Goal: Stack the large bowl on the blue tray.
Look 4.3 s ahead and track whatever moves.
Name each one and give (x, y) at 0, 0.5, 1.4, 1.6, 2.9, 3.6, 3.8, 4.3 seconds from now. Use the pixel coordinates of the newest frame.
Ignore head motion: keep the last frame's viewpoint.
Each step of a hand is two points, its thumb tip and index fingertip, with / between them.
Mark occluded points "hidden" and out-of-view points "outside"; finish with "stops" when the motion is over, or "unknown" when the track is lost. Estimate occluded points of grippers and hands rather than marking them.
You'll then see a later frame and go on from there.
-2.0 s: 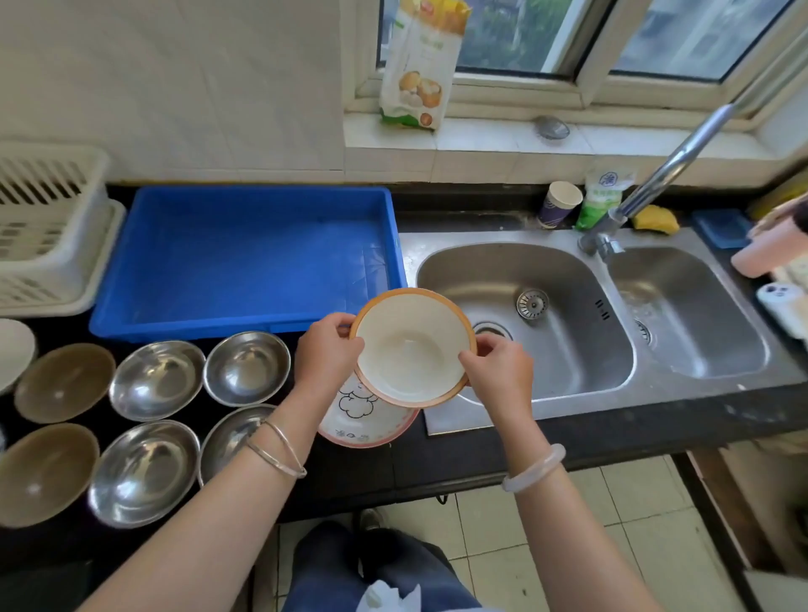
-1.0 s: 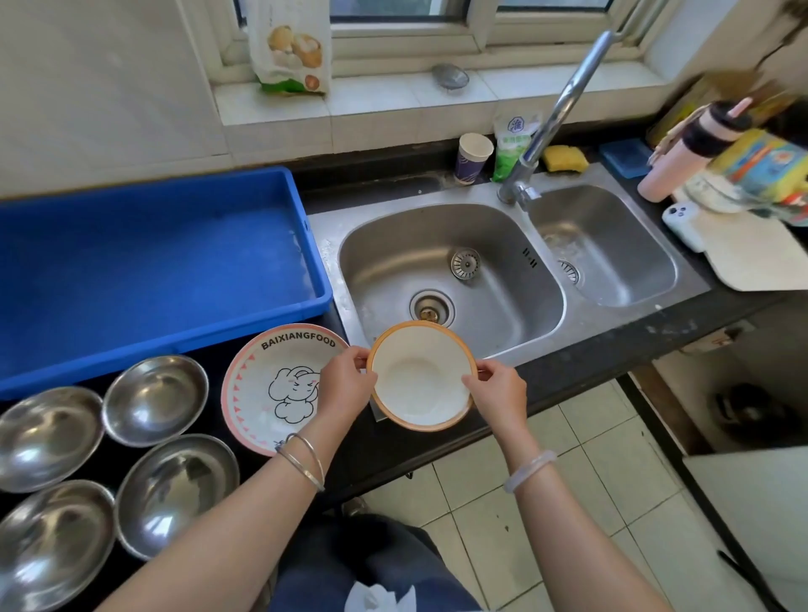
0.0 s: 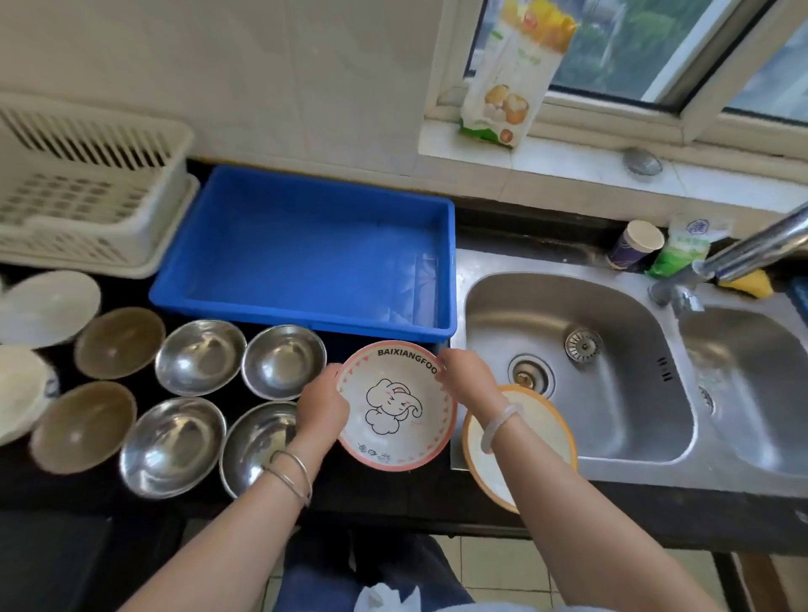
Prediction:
orange-rimmed large bowl: (515, 448) (515, 448) (515, 448) (515, 448) (515, 448) (515, 448) (522, 448) (490, 381)
pink-rimmed elephant bowl: (395, 405) (361, 336) (245, 235) (243, 235) (239, 204) (252, 230) stops
left hand: (329, 397)/(348, 375) (307, 316)/(308, 314) (217, 255)/(228, 245) (221, 261)/(230, 253) (234, 248)/(238, 244) (468, 392)/(463, 372) (482, 432)/(482, 395) (446, 358)/(442, 346)
right hand: (444, 371)/(440, 373) (427, 317)/(422, 317) (319, 260)/(318, 262) (310, 262)/(309, 260) (303, 234)/(300, 236) (535, 399)/(538, 382) (561, 443)/(563, 432) (535, 382)/(528, 383)

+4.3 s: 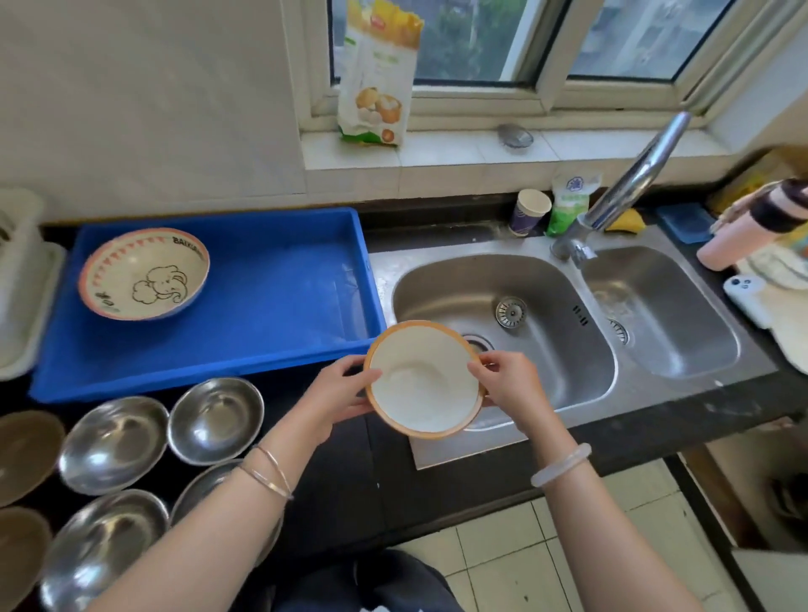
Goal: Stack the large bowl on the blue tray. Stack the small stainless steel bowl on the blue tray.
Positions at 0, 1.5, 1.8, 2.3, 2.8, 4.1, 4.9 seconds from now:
orange-rimmed large bowl: (424, 379) (135, 262) stops
small stainless steel bowl: (216, 420) (216, 420) (216, 420) (216, 420) (215, 417) (259, 435) (236, 350)
small stainless steel bowl: (208, 495) (208, 495) (208, 495) (208, 495) (231, 520) (249, 470) (248, 374)
left hand: (381, 367)/(375, 355) (83, 280)/(87, 265) (86, 286)/(83, 273) (147, 407)/(148, 401) (194, 487)/(203, 470) (217, 446)/(217, 433) (197, 363)/(194, 349)
right hand: (470, 364)/(464, 367) (194, 250)/(186, 261) (185, 242)/(188, 243) (233, 347)/(229, 355) (259, 404)/(250, 414) (297, 416)/(301, 410) (277, 329)/(281, 336)

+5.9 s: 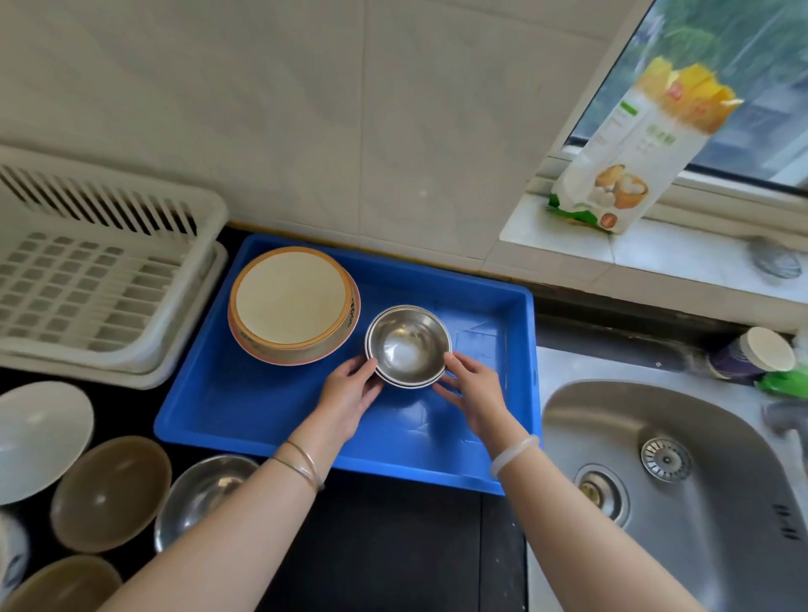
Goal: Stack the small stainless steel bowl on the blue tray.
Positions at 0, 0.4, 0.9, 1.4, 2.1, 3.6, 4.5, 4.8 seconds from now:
small stainless steel bowl: (408, 344) (406, 319) (406, 309) (401, 335) stops
small stainless steel bowl: (408, 368) (406, 343) (406, 333) (410, 347) stops
small stainless steel bowl: (202, 497) (202, 497) (202, 497) (202, 497) (220, 509) (238, 572) (410, 305) (409, 305)
small stainless steel bowl: outside outside outside outside outside outside (411, 326) (409, 329)
left hand: (375, 361)/(377, 352) (380, 340)/(378, 330) (377, 330)/(377, 325) (352, 400)/(351, 381) outside (169, 609)/(167, 578) (368, 316)/(377, 313) (379, 322)/(387, 320)
right hand: (444, 354)/(440, 353) (441, 332)/(437, 331) (441, 321)/(434, 321) (438, 382)/(421, 385) (260, 514)/(260, 503) (284, 556)/(282, 535) (450, 315)/(442, 308) (446, 311)/(435, 309)

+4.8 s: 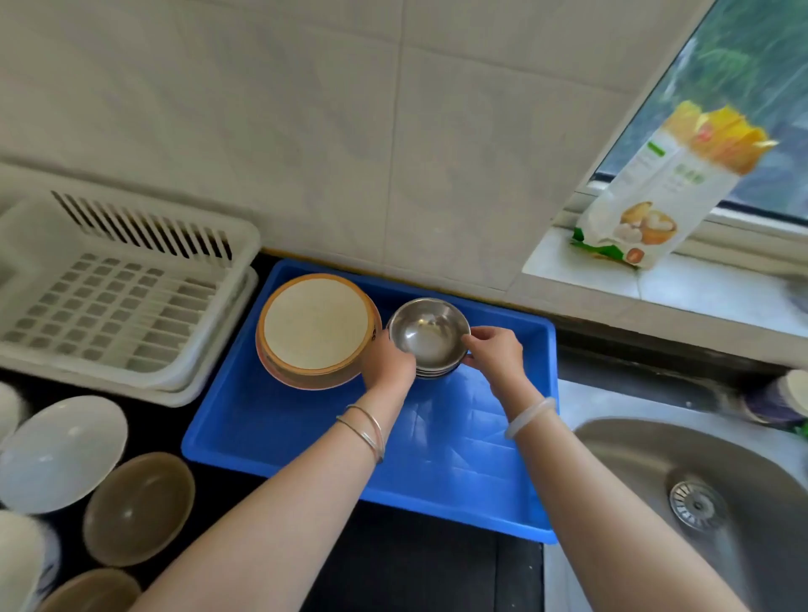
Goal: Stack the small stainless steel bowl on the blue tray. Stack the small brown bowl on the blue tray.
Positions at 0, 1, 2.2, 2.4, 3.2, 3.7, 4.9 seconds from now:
small brown bowl: (139, 507) (139, 507) (96, 559) outside outside (240, 443) (493, 381)
small brown bowl: (91, 592) (91, 592) outside outside outside (268, 442) (491, 392)
left hand: (399, 350)/(407, 349) (333, 419)/(330, 401) outside outside outside (174, 477)/(180, 454) (471, 399)/(479, 389)
right hand: (466, 342)/(455, 339) (408, 405)/(395, 402) (153, 535)/(139, 537) (121, 588)/(110, 601) (133, 597)/(128, 579) (290, 442)/(281, 425) (506, 415)/(504, 407)

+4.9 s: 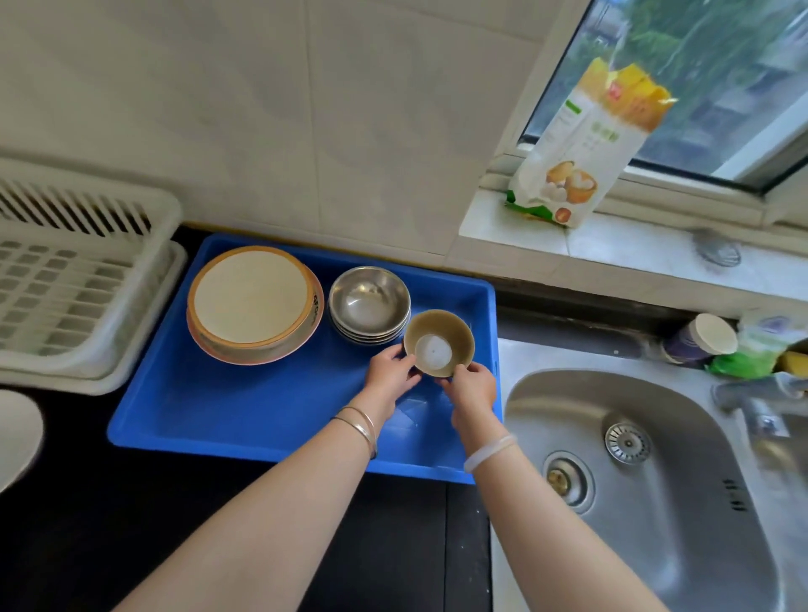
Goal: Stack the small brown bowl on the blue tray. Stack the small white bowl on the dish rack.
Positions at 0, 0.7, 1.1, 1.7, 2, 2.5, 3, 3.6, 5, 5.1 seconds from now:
small brown bowl: (438, 343) (443, 316) (450, 315) (450, 315) (450, 315) (450, 315) (450, 315) (450, 315) hidden hidden
small brown bowl: (438, 356) (443, 330) (448, 326) (448, 326) (448, 326) (448, 326) (448, 326) (448, 326) hidden hidden
small white bowl: (16, 437) (16, 437) (16, 437) (16, 437) (5, 433) outside outside outside outside outside
small white patterned bowl: outside outside outside outside outside outside outside outside outside (6, 269)
left hand: (416, 361)/(423, 352) (424, 335)/(427, 326) (384, 371)/(380, 354) outside outside outside outside outside outside outside
right hand: (451, 374)/(449, 367) (464, 340)/(458, 335) (443, 363)/(441, 351) (41, 496)/(47, 521) (7, 471)/(37, 468) (5, 456)/outside outside outside outside outside

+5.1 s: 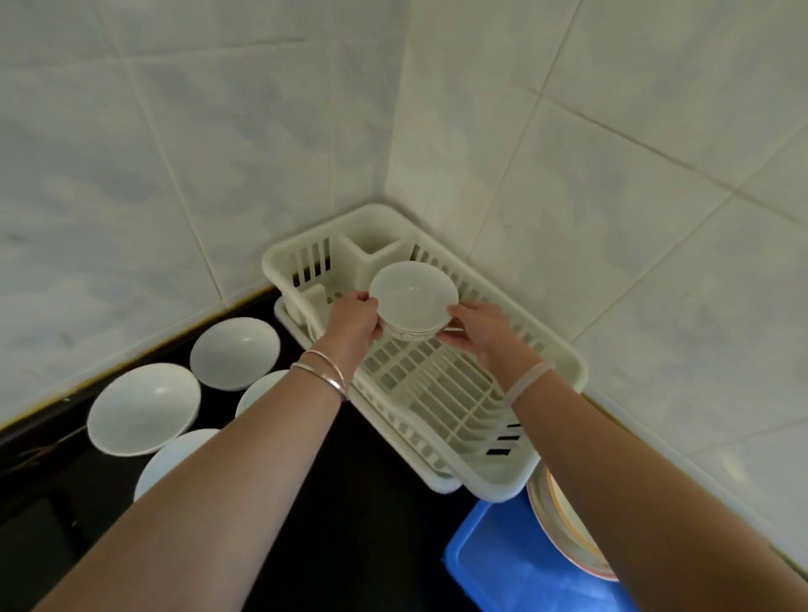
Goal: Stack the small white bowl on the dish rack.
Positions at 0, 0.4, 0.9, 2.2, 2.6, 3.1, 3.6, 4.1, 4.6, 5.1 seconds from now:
small white bowl: (259, 391) (259, 391) (259, 391) (284, 412) (240, 434) (190, 484) (201, 480) (296, 381) (483, 351) (485, 362)
small white bowl: (172, 459) (172, 459) (172, 459) (195, 484) (189, 492) (204, 527) (206, 520) (300, 435) (481, 390) (481, 397)
left hand: (375, 303)/(377, 296) (371, 296)/(374, 290) (368, 304)/(375, 302) (157, 523)/(135, 491) (140, 515)/(138, 486) (143, 511)/(138, 486) (147, 515)/(140, 485) (245, 401)/(237, 363) (450, 359)/(453, 334) (457, 371)/(455, 350)
right hand: (447, 312)/(442, 309) (437, 305)/(433, 305) (438, 297)/(431, 312) (313, 435)/(309, 441) (283, 441)/(276, 449) (238, 475)/(233, 487) (228, 480)/(237, 440) (340, 340)/(330, 360) (517, 308)/(504, 341) (508, 315)/(510, 340)

